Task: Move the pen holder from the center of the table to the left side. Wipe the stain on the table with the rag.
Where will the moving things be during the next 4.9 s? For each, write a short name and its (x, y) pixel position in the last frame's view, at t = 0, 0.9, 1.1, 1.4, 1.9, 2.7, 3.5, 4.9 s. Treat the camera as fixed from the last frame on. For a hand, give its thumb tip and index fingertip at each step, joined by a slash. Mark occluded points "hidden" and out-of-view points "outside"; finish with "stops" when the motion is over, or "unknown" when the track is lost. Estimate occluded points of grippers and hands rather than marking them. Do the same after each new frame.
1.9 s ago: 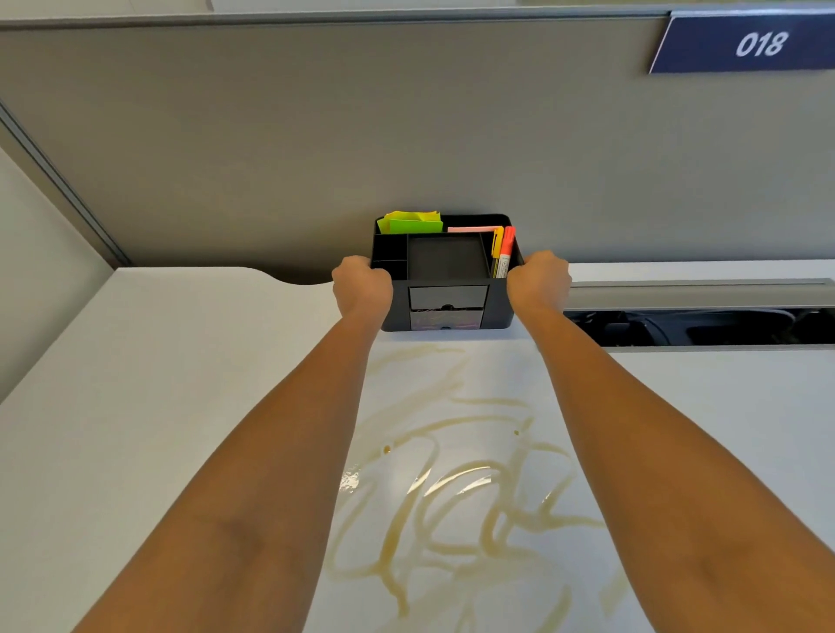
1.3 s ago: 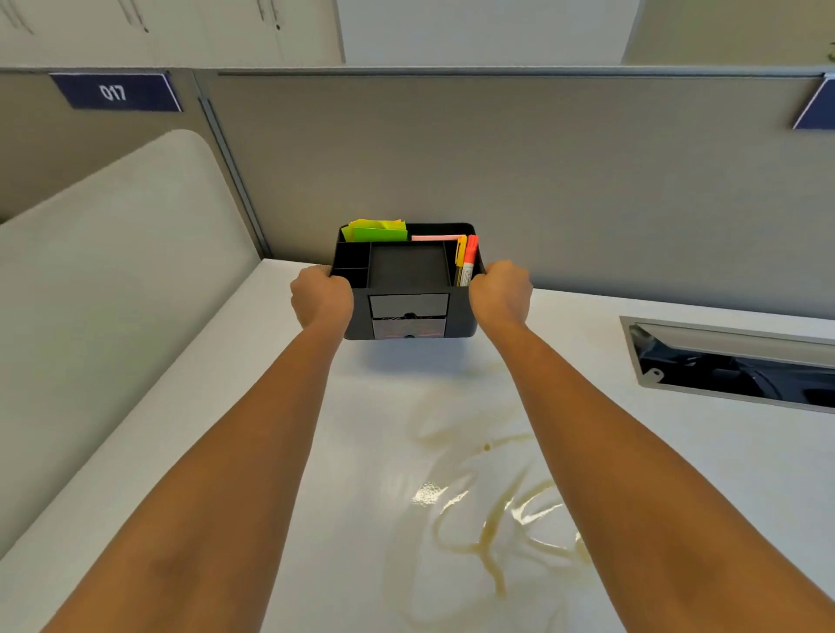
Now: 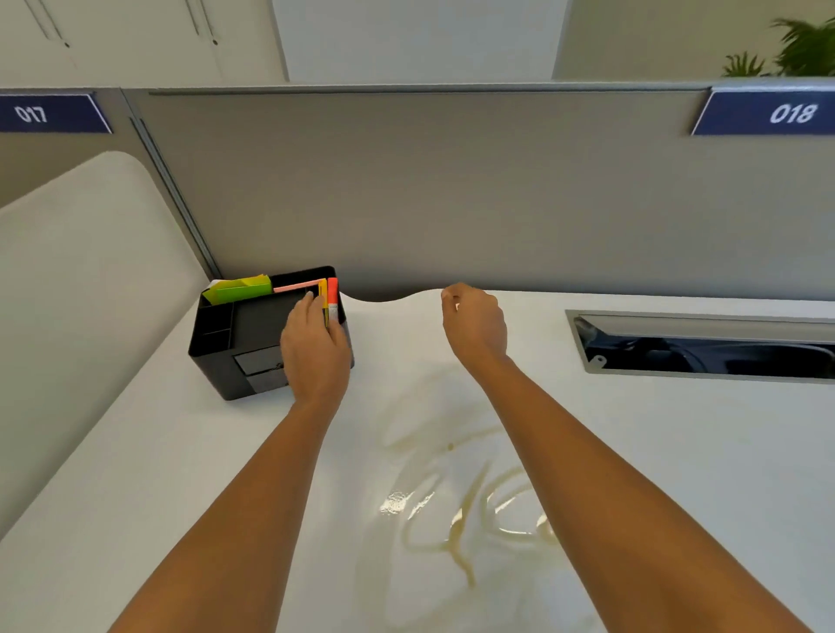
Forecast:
orange rag with black trim: hidden outside outside outside outside outside (643, 460) (542, 373)
left hand: (329, 315)/(317, 293) (477, 379)/(466, 354) (478, 381)/(467, 354) (477, 381)/(467, 355) (478, 381)/(467, 357) (478, 384)/(466, 357) (380, 442)/(370, 410) (377, 427)/(369, 397)
right hand: (458, 289)/(452, 300) (759, 396)/(759, 386) (776, 402)/(775, 392) outside outside outside (538, 407)/(549, 421) (494, 359)/(506, 331)

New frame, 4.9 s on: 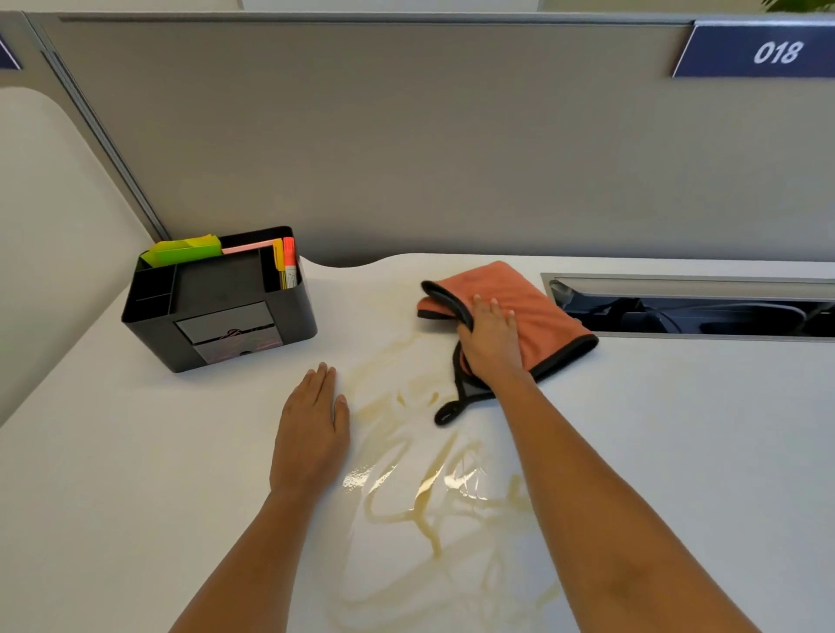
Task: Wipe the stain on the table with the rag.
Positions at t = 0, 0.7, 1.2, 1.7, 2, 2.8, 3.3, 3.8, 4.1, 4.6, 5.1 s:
orange rag with black trim: (506, 329) (455, 337) (505, 338) (476, 294) (435, 267) (511, 293) (508, 374) (384, 390) (416, 349) (402, 390) (355, 462)
left hand: (336, 396)/(328, 366) (335, 395)/(330, 365) (333, 397)/(329, 365) (338, 367)/(336, 382) (338, 360)/(338, 377) (331, 361)/(338, 371) (310, 409)/(307, 380) (303, 406)/(306, 372) (303, 406)/(302, 372) (283, 406)/(294, 379) (249, 438)/(267, 418)
right hand: (462, 322)/(476, 294) (421, 345)/(424, 308) (461, 332)/(472, 301) (439, 303)/(448, 274) (406, 280)/(410, 253) (479, 299)/(505, 276) (473, 384)/(486, 336) (362, 421)/(349, 371) (389, 351)/(400, 313) (380, 392)/(385, 346) (350, 462)/(337, 401)

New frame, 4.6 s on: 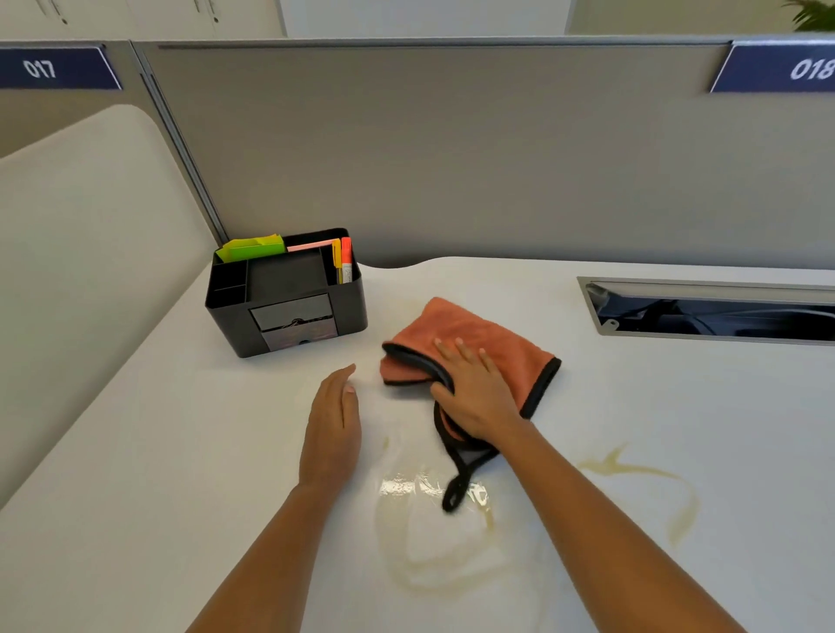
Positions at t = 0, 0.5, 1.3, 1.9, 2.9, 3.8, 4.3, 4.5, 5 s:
orange rag with black trim: (470, 365) (435, 411) (446, 418) (399, 495) (378, 560) (368, 524) outside (374, 574) outside
left hand: (346, 387)/(354, 364) (320, 412)/(334, 396) (326, 423)/(331, 401) (466, 507)/(398, 431) (408, 565)/(403, 512) (394, 517)/(381, 478) outside/(473, 597) (403, 569)/(393, 521) outside/(448, 605)
right hand: (432, 379)/(434, 338) (410, 438)/(393, 385) (400, 437)/(402, 384) (541, 461)/(536, 424) (751, 513)/(755, 482) (747, 512)/(752, 481) (751, 514)/(755, 484) stops

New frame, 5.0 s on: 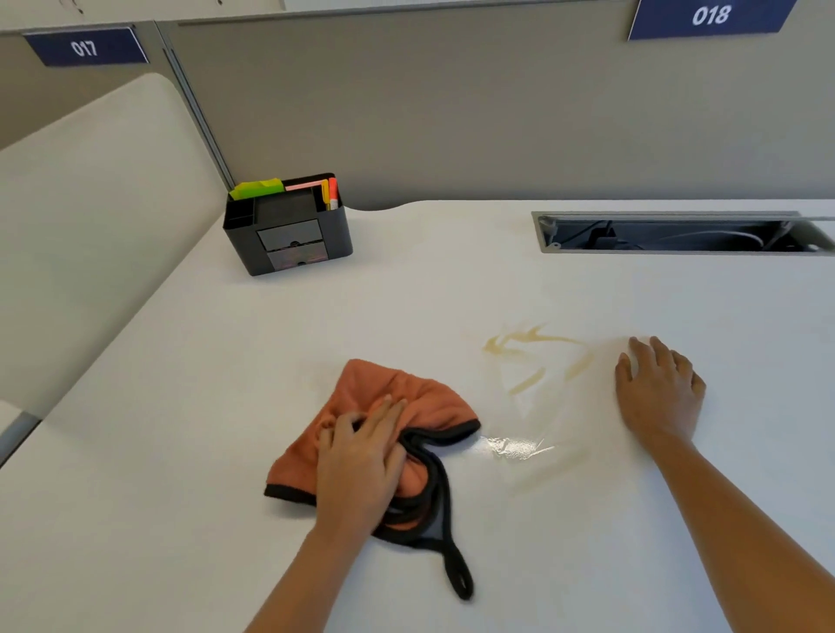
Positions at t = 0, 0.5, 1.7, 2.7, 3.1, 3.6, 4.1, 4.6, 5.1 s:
orange rag with black trim: (373, 441) (272, 388) (411, 326) (533, 301) (466, 295) (548, 350) (543, 363) (591, 351) (565, 411)
left hand: (395, 442)/(396, 405) (290, 382)/(281, 357) (430, 319)/(421, 302) (554, 295)/(557, 276) (485, 292)/(484, 272) (573, 350)/(577, 330) (431, 341)/(430, 324) (423, 365)/(428, 346) (413, 363)/(420, 348)
right hand: (629, 362)/(640, 345) (626, 360)/(638, 345) (628, 362)/(638, 349) (626, 362)/(637, 346) (628, 359)/(635, 346) (665, 349)/(664, 334) (483, 364)/(521, 328) (536, 353)/(549, 323) (539, 449)/(513, 400)

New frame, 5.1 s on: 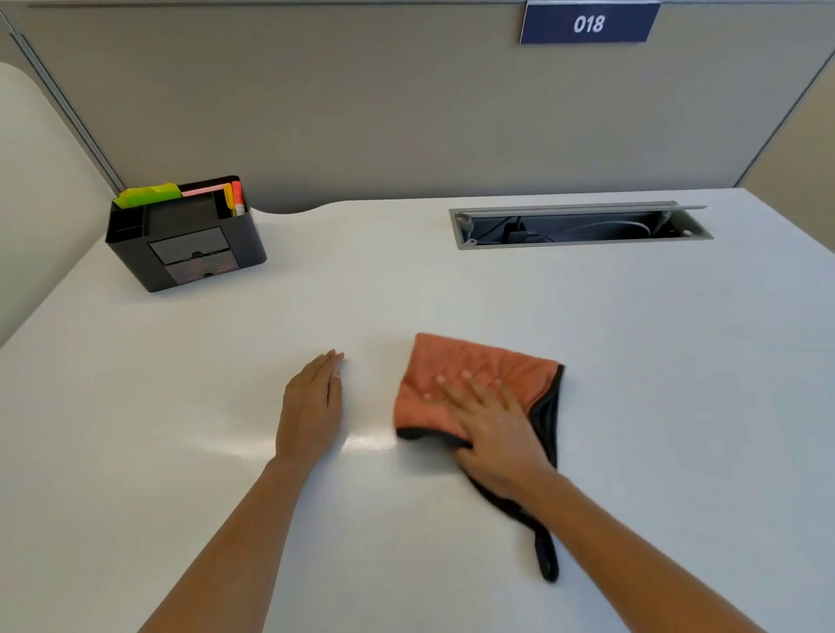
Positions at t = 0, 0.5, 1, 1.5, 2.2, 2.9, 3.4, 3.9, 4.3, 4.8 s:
orange rag with black trim: (480, 405) (452, 475) (437, 437) (347, 391) (450, 392) (437, 312) (553, 296) (539, 349) (446, 344) (377, 269)
left hand: (331, 373)/(339, 356) (329, 374)/(340, 356) (320, 359)/(335, 349) (290, 303)/(306, 290) (321, 329)/(332, 321) (339, 315)/(339, 299) (338, 319)/(339, 301) (338, 318)/(340, 304) (333, 311)/(336, 298) (294, 263)/(305, 265)
right hand: (456, 445)/(433, 399) (434, 549)/(394, 494) (417, 500)/(383, 454) (285, 443)/(273, 403) (409, 421)/(385, 380) (384, 312)/(384, 279) (495, 276)/(511, 255) (467, 331)/(485, 298) (391, 349)/(387, 315) (336, 265)/(324, 235)

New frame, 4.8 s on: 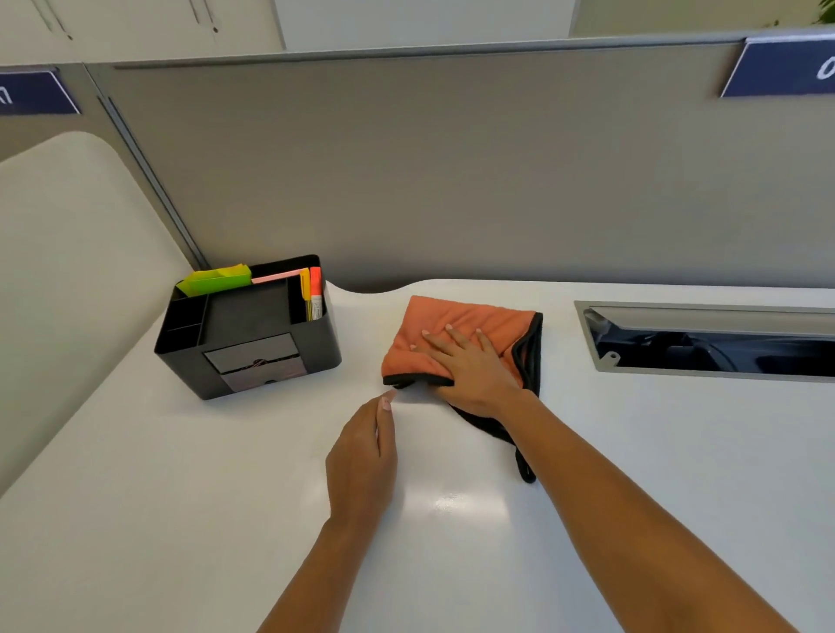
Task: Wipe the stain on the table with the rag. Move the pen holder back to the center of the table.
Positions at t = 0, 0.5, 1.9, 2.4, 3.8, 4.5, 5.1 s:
black pen holder: (248, 328) (248, 328) (248, 328) (253, 326) (505, 293) (510, 301) (510, 301)
orange rag with black trim: (463, 352) (448, 320) (473, 559) (473, 559) (473, 559) (473, 559) (490, 530)
left hand: (380, 405)/(392, 393) (382, 388)/(395, 374) (265, 335)/(273, 323) (172, 333)/(160, 326) (431, 285)/(436, 281) (457, 361)/(438, 364) (557, 537)/(548, 506)
right hand: (428, 380)/(415, 336) (401, 337)/(401, 302) (380, 433)/(382, 435) (318, 299)/(332, 314) (583, 293)/(578, 305) (596, 335)/(608, 352) (556, 554)/(553, 499)

